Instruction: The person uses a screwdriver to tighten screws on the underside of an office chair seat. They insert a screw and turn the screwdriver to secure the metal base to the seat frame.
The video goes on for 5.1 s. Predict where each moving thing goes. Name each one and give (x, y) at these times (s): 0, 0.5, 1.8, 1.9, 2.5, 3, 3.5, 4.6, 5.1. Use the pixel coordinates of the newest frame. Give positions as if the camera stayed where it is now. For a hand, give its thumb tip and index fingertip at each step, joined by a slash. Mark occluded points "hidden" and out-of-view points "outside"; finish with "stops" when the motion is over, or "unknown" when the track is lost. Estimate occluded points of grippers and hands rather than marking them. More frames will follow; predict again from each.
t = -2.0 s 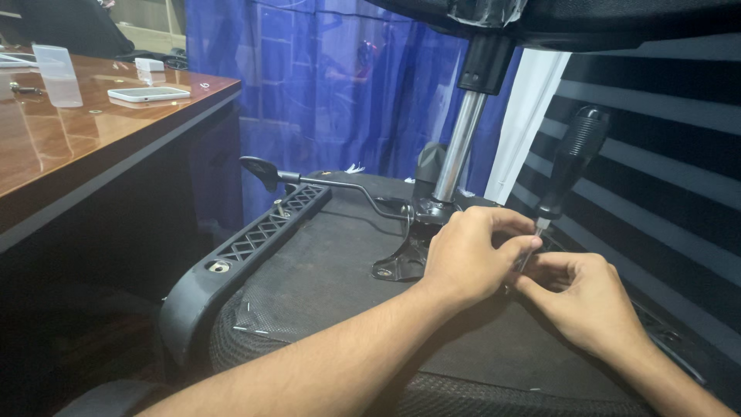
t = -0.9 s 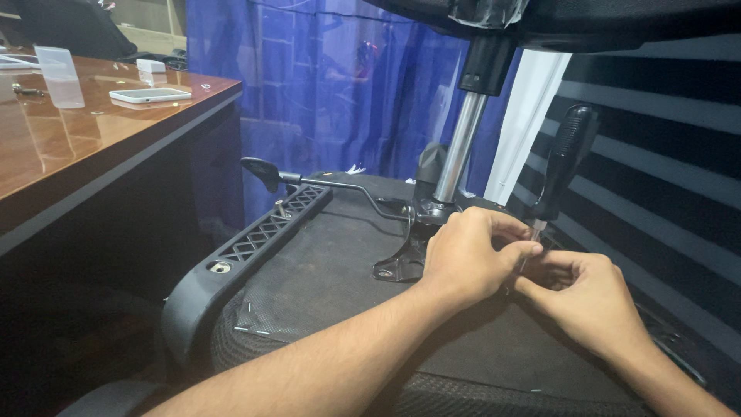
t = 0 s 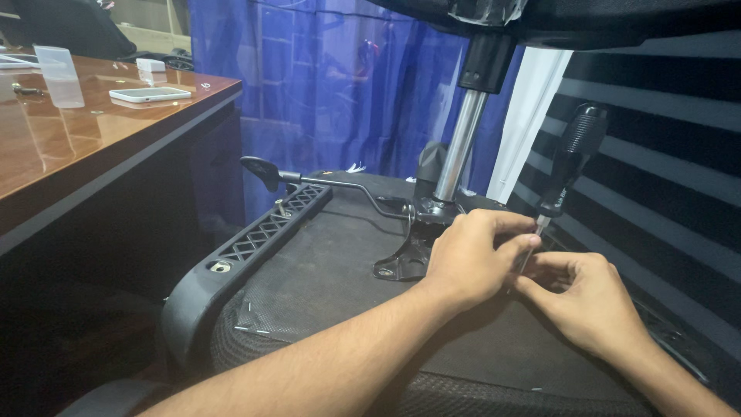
left hand: (537, 239)/(534, 224) (532, 244)/(525, 233) (533, 244)/(528, 229) (532, 250)/(529, 237) (537, 258)/(527, 246) (540, 247)/(532, 241) (535, 240)/(531, 225) (542, 252)/(530, 239) (536, 242)/(530, 230)
right hand: (507, 279)/(514, 282) (510, 279)/(515, 273) (512, 276)/(514, 273) (509, 278)/(511, 274) (520, 271)/(525, 265) (514, 274)/(521, 269) (513, 276)/(513, 271) (508, 279)/(520, 275) (509, 278)/(514, 272)

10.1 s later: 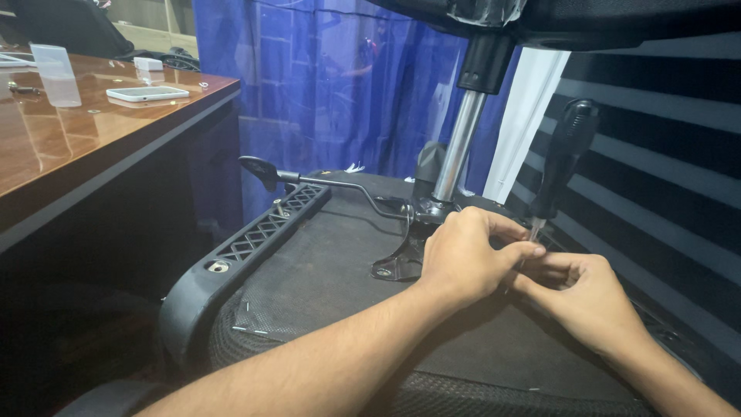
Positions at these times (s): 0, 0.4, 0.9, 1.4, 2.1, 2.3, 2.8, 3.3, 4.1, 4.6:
left hand: (540, 251)/(525, 239) (545, 253)/(526, 238) (539, 244)/(538, 234) (543, 244)/(535, 234) (545, 253)/(528, 242) (549, 244)/(536, 233) (542, 250)/(538, 237) (544, 256)/(529, 241) (539, 238)/(534, 225) (538, 245)/(524, 236)

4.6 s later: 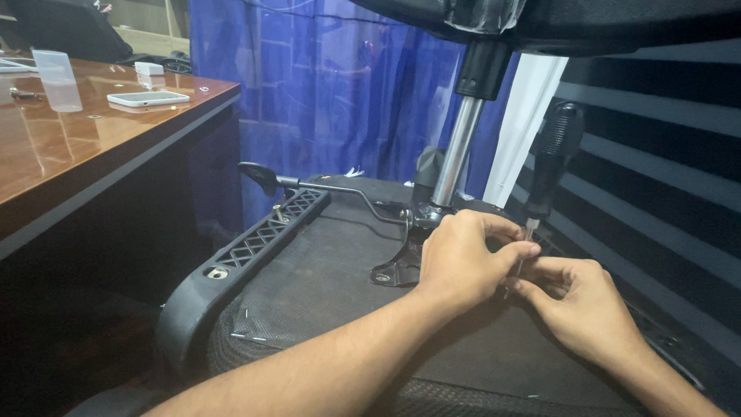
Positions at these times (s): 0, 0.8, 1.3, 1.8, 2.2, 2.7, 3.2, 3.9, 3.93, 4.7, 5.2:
black-handled screwdriver: (540, 199) (560, 206) (560, 205) (569, 212) (560, 204) (542, 201) (538, 199) (487, 207) (486, 206) (488, 220) (492, 215)
small metal screw: hidden hidden hidden hidden hidden hidden hidden (504, 294) (504, 294) (508, 293) (524, 273)
left hand: (535, 250)/(522, 241) (539, 247)/(537, 232) (537, 254)/(538, 242) (542, 262)/(534, 245) (541, 244)/(534, 232) (537, 252)/(525, 239) (536, 247)/(521, 234) (474, 221)/(470, 234) (472, 221)/(467, 235) (479, 224)/(467, 244) (479, 221)/(468, 246)
right hand: (507, 285)/(506, 279) (511, 286)/(515, 279) (516, 285)/(512, 281) (523, 280)/(523, 276) (516, 278)/(520, 278) (512, 281)/(507, 275) (507, 288)/(512, 278) (496, 286)/(503, 276) (497, 286)/(503, 275) (510, 283)/(505, 272) (520, 278)/(516, 264)

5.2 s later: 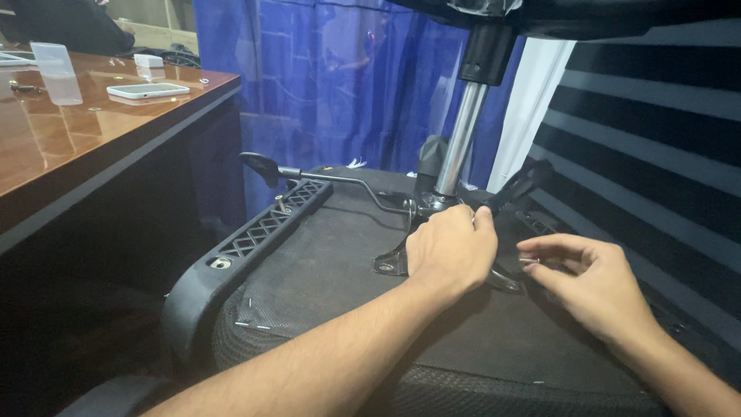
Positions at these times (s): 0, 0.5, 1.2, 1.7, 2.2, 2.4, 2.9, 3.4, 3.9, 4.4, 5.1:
black-handled screwdriver: (497, 203) (500, 204) (515, 217) (513, 225) (518, 237) (527, 242) (539, 232) (489, 250) (489, 276) (481, 278) (478, 280)
small metal screw: (529, 262) (503, 229) hidden hidden hidden hidden hidden hidden hidden hidden hidden
left hand: (484, 208)/(472, 235) (498, 219)/(484, 221) (502, 225)/(497, 239) (494, 226)/(488, 240) (491, 214)/(476, 224) (479, 212)/(471, 235) (449, 236)/(439, 244) (436, 261)/(432, 248) (398, 247)/(387, 243) (308, 198)/(294, 197) (49, 171)/(56, 168)
right hand: (525, 267)/(521, 252) (505, 233)/(502, 219) (519, 225)/(514, 224) (506, 229)/(500, 234) (516, 231)/(501, 236) (529, 231)/(514, 241) (508, 218)/(507, 235) (476, 267)/(474, 260) (476, 292)/(474, 282) (473, 296)/(474, 273) (475, 298)/(474, 283)

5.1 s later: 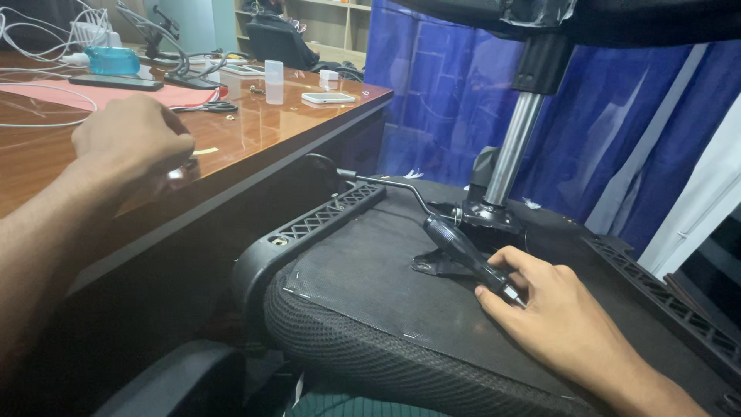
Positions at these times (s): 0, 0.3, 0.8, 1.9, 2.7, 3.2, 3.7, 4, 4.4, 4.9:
black-handled screwdriver: (493, 279) (491, 278) (488, 278) (691, 229) outside outside outside outside outside outside
small metal screw: hidden hidden (174, 161) (198, 163) hidden hidden hidden hidden hidden hidden
left hand: (179, 146)/(184, 145) (166, 159)/(174, 162) (158, 156)/(162, 161) (474, 253)/(459, 240) (478, 279)/(507, 261) (610, 294)/(580, 288) (716, 360)/(707, 311) (695, 346)/(688, 301) (687, 328)/(676, 296) (681, 320)/(668, 293)
right hand: (484, 295)/(491, 284) (479, 290)/(484, 272) (478, 293)/(483, 276) (658, 242)/(684, 222) (677, 257)/(701, 266) outside outside outside outside outside

